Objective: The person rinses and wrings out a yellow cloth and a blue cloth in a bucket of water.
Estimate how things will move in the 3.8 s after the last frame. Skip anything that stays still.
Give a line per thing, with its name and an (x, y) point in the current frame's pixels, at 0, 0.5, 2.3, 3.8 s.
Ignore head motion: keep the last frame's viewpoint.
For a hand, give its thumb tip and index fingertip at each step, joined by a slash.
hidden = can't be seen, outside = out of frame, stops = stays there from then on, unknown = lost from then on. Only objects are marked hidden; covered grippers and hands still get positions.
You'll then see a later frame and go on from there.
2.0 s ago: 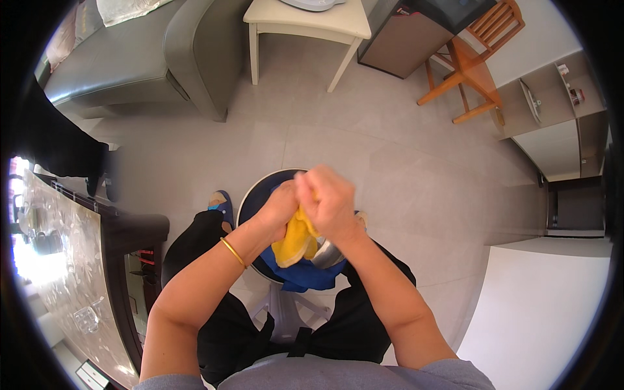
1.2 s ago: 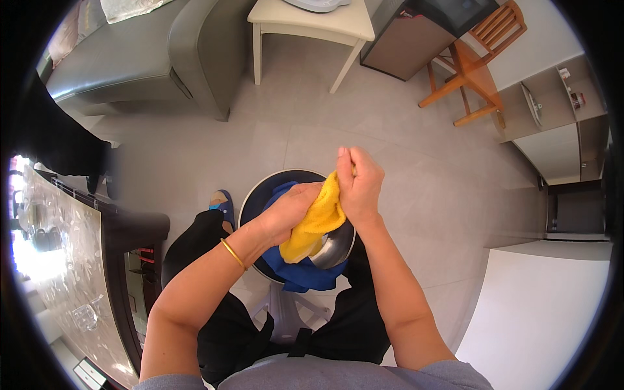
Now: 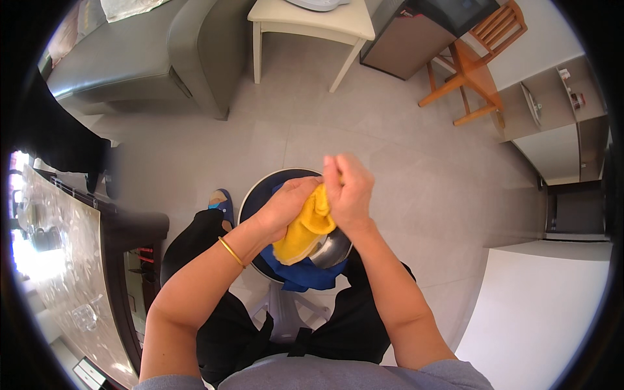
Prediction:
yellow cloth: (305, 227) (285, 242) (289, 213) (317, 219)
left hand: (321, 181)/(331, 193) (304, 171)/(309, 185) (295, 159)/(305, 172) (324, 185)/(338, 194)
right hand: (323, 162)/(335, 176) (284, 193)/(302, 201) (280, 198)/(296, 205) (339, 152)/(348, 167)

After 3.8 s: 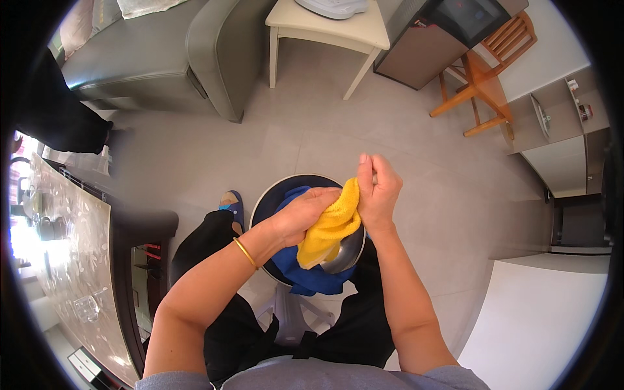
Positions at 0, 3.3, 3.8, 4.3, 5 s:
yellow cloth: (331, 224) (295, 205) (301, 202) (302, 200) (329, 216)
right hand: (356, 160)/(364, 175) (272, 226)/(286, 226) (268, 226)/(281, 227) (275, 216)/(287, 218) (344, 159)/(337, 179)

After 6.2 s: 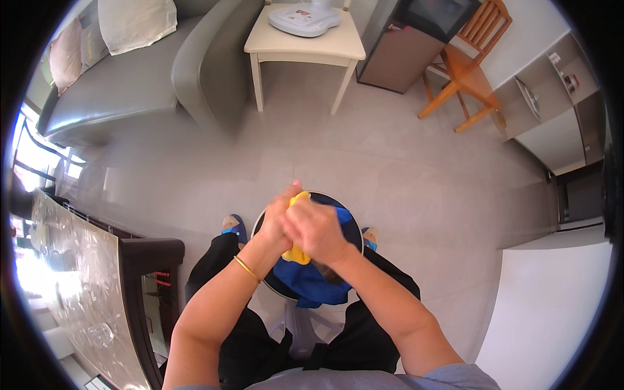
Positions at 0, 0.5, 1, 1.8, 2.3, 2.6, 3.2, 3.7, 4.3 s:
yellow cloth: (296, 234) (314, 207) (304, 202) (308, 232) (305, 231) (296, 203) (292, 206) stops
left hand: (290, 183)/(305, 192) (313, 176)/(320, 178) (281, 166)/(292, 172) (305, 184)/(318, 192) (302, 188)/(316, 193) (297, 182)/(302, 198) (296, 178)/(296, 199) (297, 183)/(302, 197) (301, 177)/(298, 200)
right hand: (283, 215)/(301, 220) (319, 176)/(317, 168) (315, 181)/(314, 171) (301, 202)/(311, 207) (294, 215)/(306, 217) (274, 235)/(290, 239) (275, 232)/(287, 236) (274, 241)/(284, 239) (273, 243)/(285, 244)

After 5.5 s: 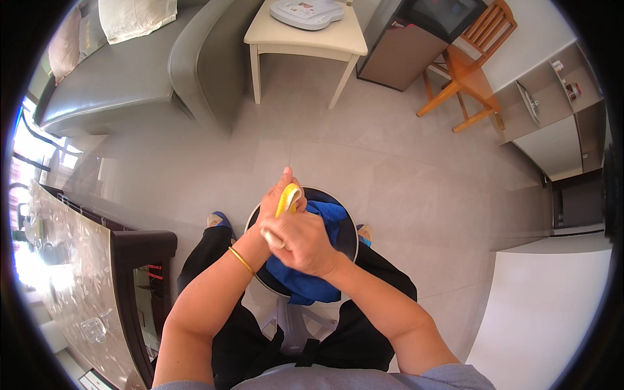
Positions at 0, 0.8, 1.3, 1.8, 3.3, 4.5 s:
yellow cloth: (288, 203) (304, 222) (298, 196) (297, 203) (298, 220) (302, 216)
left hand: (286, 168)/(295, 193) (299, 176)/(315, 183) (294, 172)/(300, 189) (295, 175)/(303, 190) (295, 172)/(309, 183) (289, 164)/(303, 181)
right hand: (270, 229)/(270, 221) (306, 196)/(304, 185) (281, 215)/(280, 207) (275, 227)/(271, 217) (303, 198)/(300, 185) (309, 179)/(310, 168)

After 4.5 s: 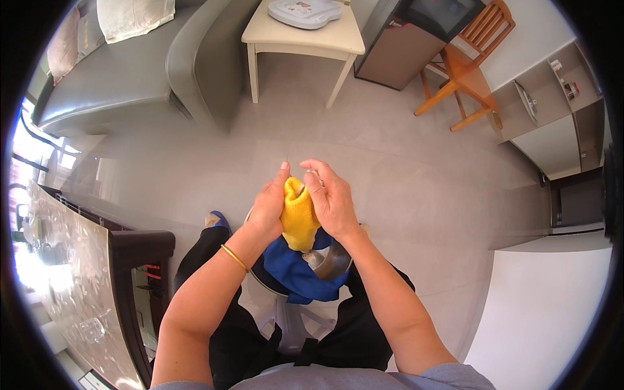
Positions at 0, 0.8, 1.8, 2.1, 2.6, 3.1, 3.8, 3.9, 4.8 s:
yellow cloth: (298, 214) (282, 207) (285, 197) (311, 221) (307, 220) (295, 231) (309, 218) (309, 218) (300, 226)
left hand: (286, 163)/(300, 180) (292, 172)/(305, 184) (288, 177)/(300, 184) (303, 180)/(319, 186) (302, 184)/(318, 189) (297, 181)/(306, 188) (304, 182)/(322, 186) (304, 181)/(322, 186) (297, 178)/(310, 185)
right hand: (305, 177)/(306, 167) (283, 215)/(276, 206) (281, 217)/(275, 209) (322, 176)/(318, 168) (319, 180)/(317, 170) (301, 195)/(295, 186) (322, 176)/(320, 168) (323, 175)/(321, 168) (306, 191)/(303, 183)

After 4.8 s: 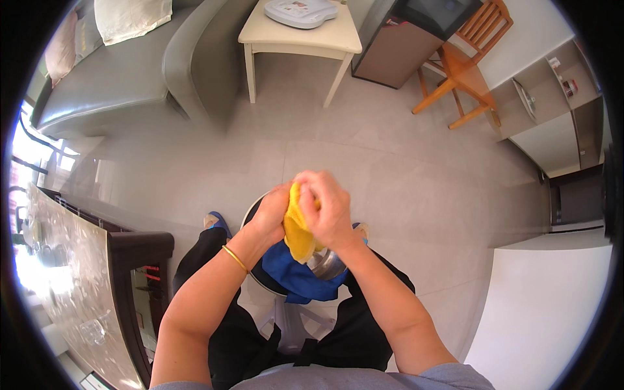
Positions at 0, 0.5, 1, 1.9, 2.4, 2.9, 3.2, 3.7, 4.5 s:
yellow cloth: (297, 225) (304, 218) (311, 220) (280, 203) (301, 214) (298, 221) (288, 222) (305, 220) (291, 222)
left hand: (294, 177)/(307, 185) (295, 176)/(313, 179) (302, 180)/(318, 185) (291, 171)/(289, 186) (298, 176)/(313, 179) (299, 180)/(312, 180) (291, 174)/(298, 183) (301, 179)/(317, 183) (292, 176)/(303, 183)
right hand: (303, 190)/(299, 182) (313, 181)/(309, 173) (324, 172)/(318, 164) (274, 221)/(268, 214) (316, 177)/(314, 170) (307, 187)/(304, 178) (293, 199)/(289, 191) (317, 178)/(314, 171) (297, 200)/(291, 192)

